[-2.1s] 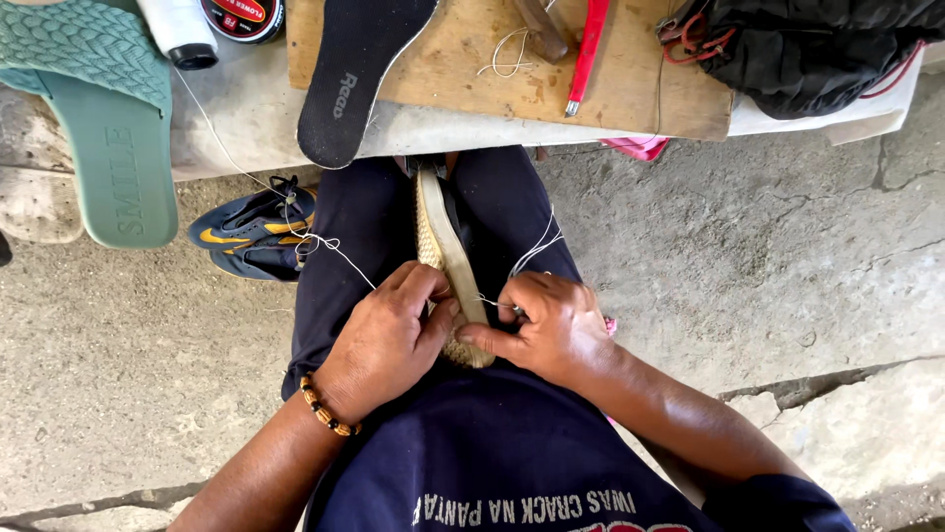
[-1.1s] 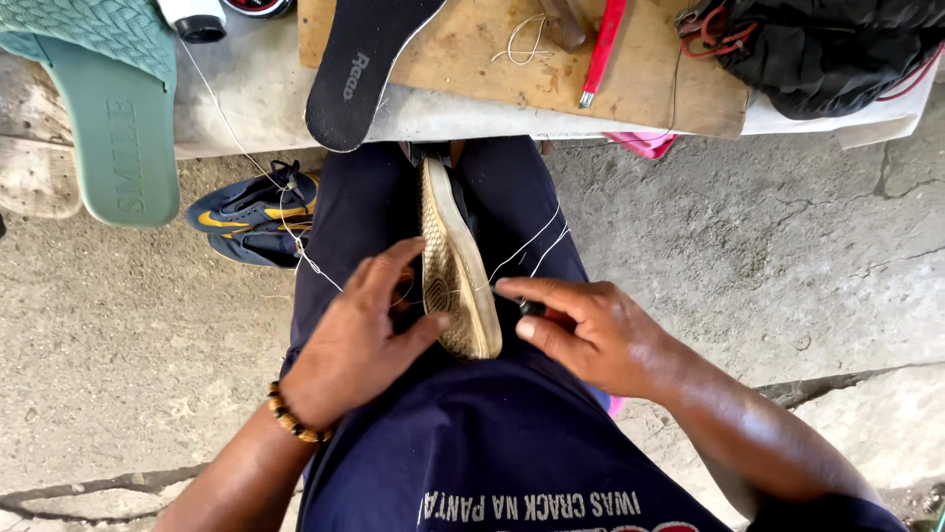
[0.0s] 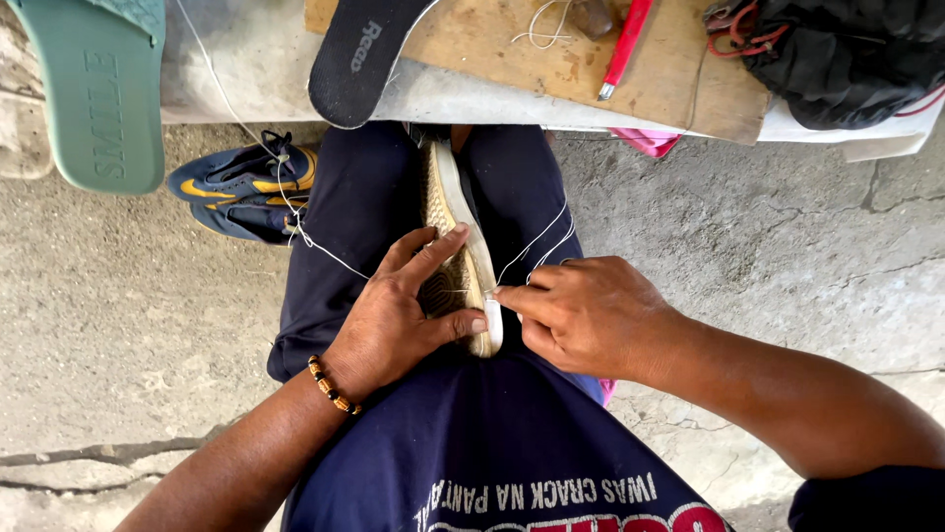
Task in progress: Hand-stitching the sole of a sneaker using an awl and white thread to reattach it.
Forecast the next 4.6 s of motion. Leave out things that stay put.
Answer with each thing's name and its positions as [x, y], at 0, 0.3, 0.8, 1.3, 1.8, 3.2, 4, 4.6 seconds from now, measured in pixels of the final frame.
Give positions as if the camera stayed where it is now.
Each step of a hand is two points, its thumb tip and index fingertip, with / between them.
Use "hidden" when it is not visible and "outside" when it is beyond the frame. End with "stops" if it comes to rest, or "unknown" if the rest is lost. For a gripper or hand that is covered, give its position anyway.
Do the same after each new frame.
red-handled stitching awl: [517, 306] [519, 303] [525, 298] [514, 300] [518, 290] [523, 292] [569, 281] [599, 285]
white thread: [503, 272] [503, 272] [503, 272] [503, 272] [459, 291] [401, 279] [529, 279] [529, 283]
left hand: [490, 323]/[463, 223] [491, 319]/[467, 221] [487, 320]/[464, 222] [487, 321]/[464, 221] [437, 304]/[437, 281] [477, 316]/[483, 283] [506, 305]/[506, 249] [506, 327]/[491, 234]
right hand: [523, 313]/[499, 299] [519, 310]/[500, 299] [511, 310]/[501, 298] [499, 310]/[494, 301] [512, 301]/[515, 279] [510, 305]/[521, 295] [517, 298]/[570, 280] [559, 300]/[557, 298]

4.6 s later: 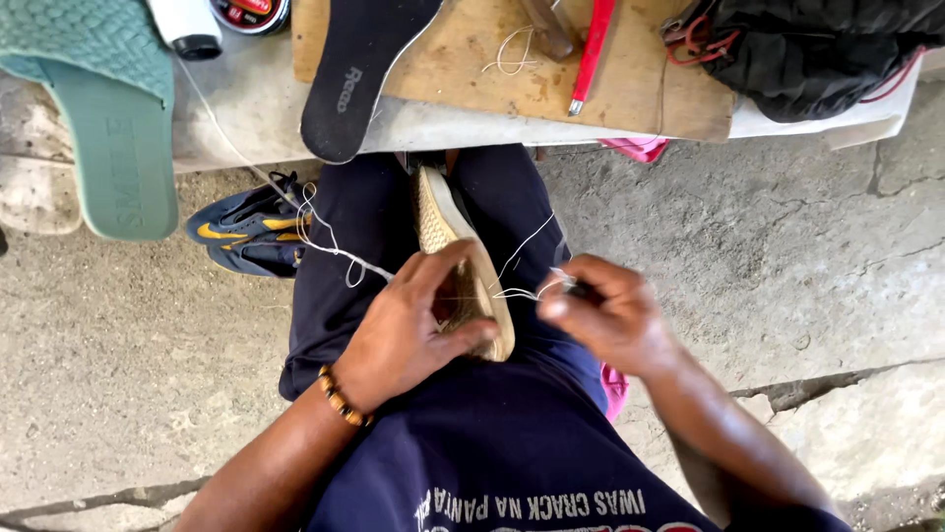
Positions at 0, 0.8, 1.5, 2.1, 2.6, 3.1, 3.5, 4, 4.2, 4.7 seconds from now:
red-handled stitching awl: [582, 290] [515, 301] [529, 290] [525, 291] [630, 326] [920, 313] [559, 299] [528, 307] stops
white thread: [514, 293] [418, 285] [502, 290] [501, 292] [535, 303] [591, 274] [505, 277] [497, 306] [492, 311] [496, 300]
left hand: [496, 336]/[477, 250] [299, 260]/[281, 292] [405, 309]/[410, 271] [461, 303]/[466, 286] [432, 310]/[464, 284] [424, 316]/[422, 311] [480, 375]/[426, 390] [454, 319]/[442, 305] [457, 318]/[417, 310] [436, 306]/[411, 293]
right hand: [545, 306]/[544, 305] [472, 326]/[502, 287] [524, 296]/[511, 277] [523, 294]/[510, 280] [634, 333]/[592, 327] outside/[904, 274] [545, 297]/[521, 261] [505, 317]/[533, 332] [500, 320]/[531, 336] [490, 336]/[495, 271]

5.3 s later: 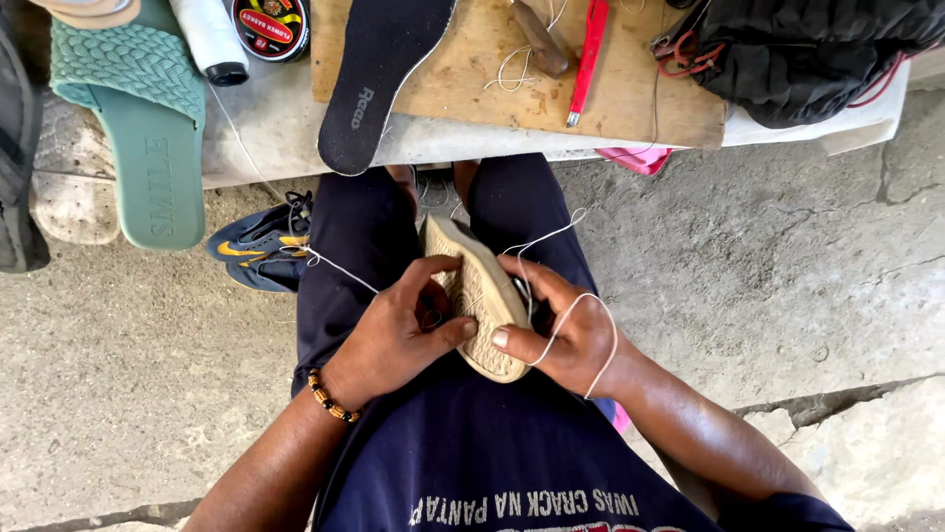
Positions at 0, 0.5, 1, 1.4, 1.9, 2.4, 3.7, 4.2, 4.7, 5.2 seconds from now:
sneaker with cream sole: [477, 297] [465, 299] [469, 294] [473, 288] [467, 293] [468, 292] [470, 284] stops
red-handled stitching awl: [532, 306] [521, 297] [548, 312] [560, 319] [591, 311] hidden [540, 317] [551, 314] [539, 314] [533, 314]
white thread: [523, 273] [493, 261] [505, 262] [539, 275] [518, 279] [534, 278] [537, 268] [532, 274] [529, 256] [529, 257]
left hand: [471, 320]/[447, 262] [451, 325]/[447, 267] [514, 369]/[508, 281] [532, 382]/[532, 304] [468, 332]/[463, 270] [481, 345]/[470, 273] [481, 342]/[464, 318] [481, 341]/[460, 315] stops
right hand: [497, 332]/[502, 250] [496, 315]/[495, 272] [534, 335]/[517, 283] [553, 328]/[547, 307] [590, 320]/[584, 302] [609, 348]/[582, 344] [537, 318]/[515, 289] [529, 336]/[532, 333] [534, 323]/[509, 295] [527, 322]/[499, 298]

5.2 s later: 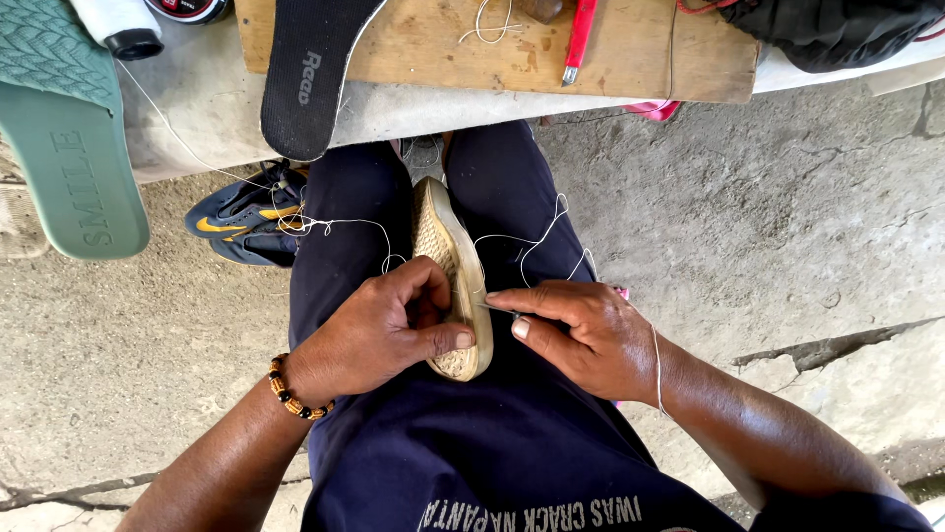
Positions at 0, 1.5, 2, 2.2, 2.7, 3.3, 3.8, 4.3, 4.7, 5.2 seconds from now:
red-handled stitching awl: [524, 315] [520, 307] [519, 304] [513, 312] [524, 301] [517, 301] [524, 305] [546, 302] [571, 303] [505, 298]
white thread: [520, 247] [502, 250] [502, 250] [502, 250] [487, 242] [466, 298] [475, 306] [507, 298] [512, 304] [479, 275]
left hand: [469, 337]/[437, 316] [493, 343]/[452, 315] [491, 344]/[452, 312] [488, 344]/[455, 311] [462, 293]/[449, 290] [468, 309]/[470, 291] [465, 326]/[475, 296] [485, 315]/[470, 256] [497, 360]/[483, 257] [391, 301]/[411, 246]
right hand: [518, 325]/[486, 297] [508, 325]/[497, 315] [501, 327]/[496, 312] [503, 314]/[499, 306] [513, 312]/[508, 288] [504, 317]/[506, 300] [499, 321]/[521, 301] [498, 324]/[546, 290] [557, 314]/[558, 301] [457, 342]/[490, 295]

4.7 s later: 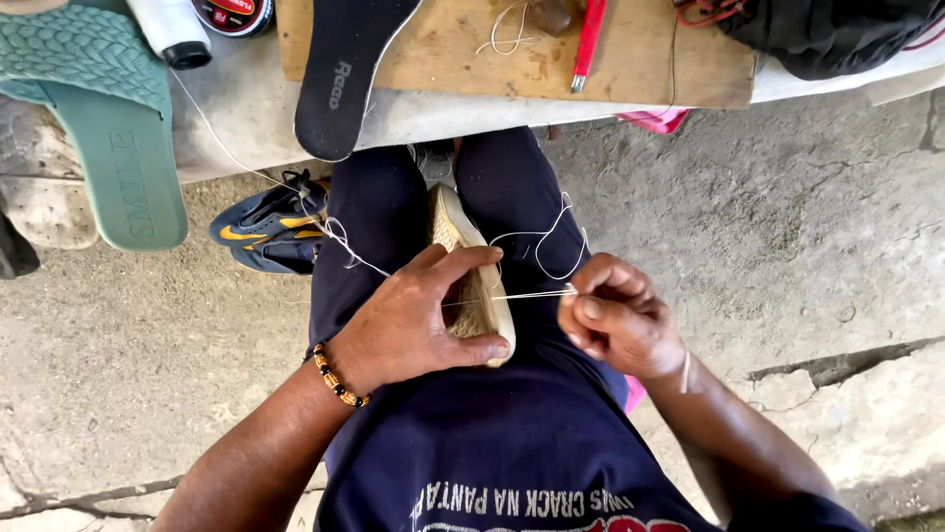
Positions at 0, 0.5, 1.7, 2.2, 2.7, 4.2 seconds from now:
red-handled stitching awl: [582, 294] [517, 291] [551, 290] outside [554, 301] [568, 299]
white thread: [524, 296] [492, 269] [498, 285] [613, 281] [510, 277] [509, 270]
left hand: [510, 345]/[497, 248] [409, 291]/[429, 237] [460, 302]/[468, 272] [456, 307]/[461, 282] [448, 339]/[423, 353] [416, 300]/[403, 260]
right hand: [568, 305]/[569, 293] [471, 333]/[503, 288] [537, 291]/[523, 276] outside [536, 302]/[507, 269] [567, 301]/[538, 270]

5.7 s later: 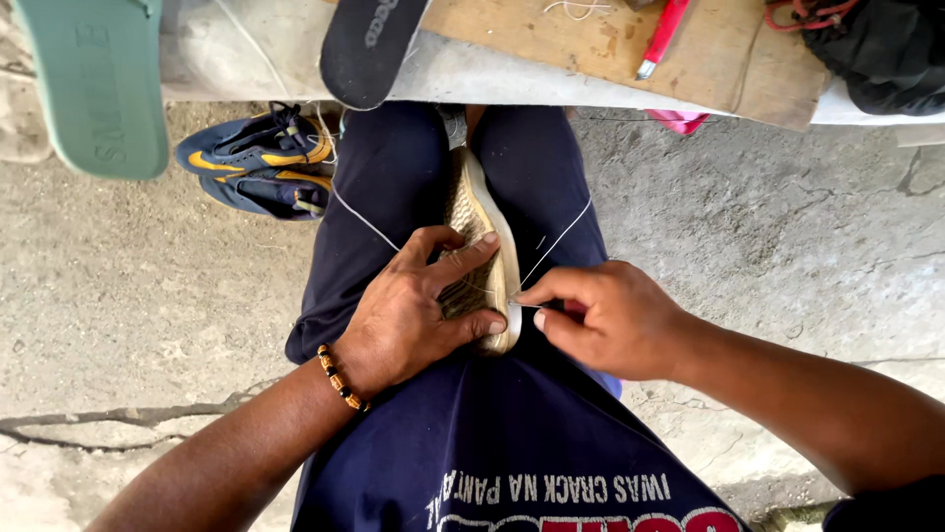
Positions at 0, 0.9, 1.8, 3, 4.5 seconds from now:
sneaker with cream sole: [483, 253] [479, 254] [490, 268] stops
red-handled stitching awl: [558, 307] [542, 304] [536, 299] [613, 292] [562, 314]
white thread: [532, 269] [532, 269] [424, 261] [542, 264] [534, 269]
left hand: [503, 327]/[493, 237] [503, 326]/[489, 236] [495, 330]/[511, 334] [517, 347]/[519, 242] [521, 350]/[513, 244]
right hand: [540, 322]/[524, 306] [527, 313]/[521, 301] [539, 304]/[556, 305] [615, 274]/[595, 252] [548, 316]/[535, 294]

